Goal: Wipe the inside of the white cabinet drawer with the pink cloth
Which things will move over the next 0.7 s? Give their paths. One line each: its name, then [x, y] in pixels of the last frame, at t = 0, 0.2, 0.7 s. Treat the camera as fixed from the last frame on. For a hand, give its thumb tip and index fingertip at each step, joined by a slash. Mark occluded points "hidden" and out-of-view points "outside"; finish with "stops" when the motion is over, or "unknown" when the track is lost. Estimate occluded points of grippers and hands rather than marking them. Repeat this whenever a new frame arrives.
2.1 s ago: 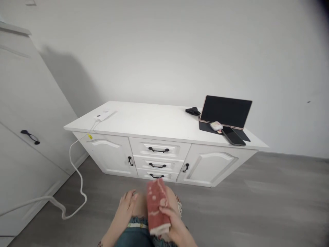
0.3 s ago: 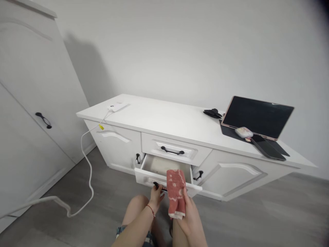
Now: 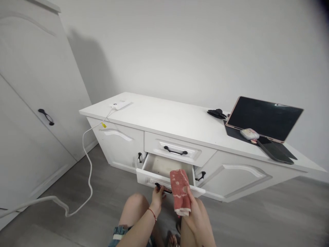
pink patterned cloth: [180, 192] [186, 192] [168, 171]
white drawer with black handle: [167, 187] [167, 188] [165, 197]
left hand: [166, 185]/[162, 188] [165, 186]/[162, 190] [162, 196]/[161, 199]
right hand: [185, 187]/[179, 189] [189, 189]/[186, 187] [168, 173]/[165, 168]

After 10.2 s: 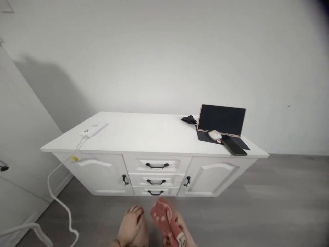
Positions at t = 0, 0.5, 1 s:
pink patterned cloth: hidden [177, 235] [176, 246]
left hand: [141, 217]/[146, 215] [131, 225]/[136, 217] [132, 230]/[136, 219]

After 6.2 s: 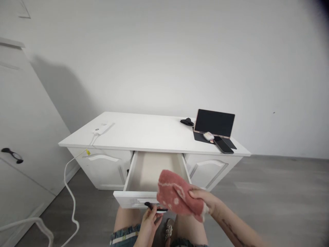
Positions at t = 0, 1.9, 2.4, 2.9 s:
pink patterned cloth: hidden [152, 180] [161, 175] [167, 159]

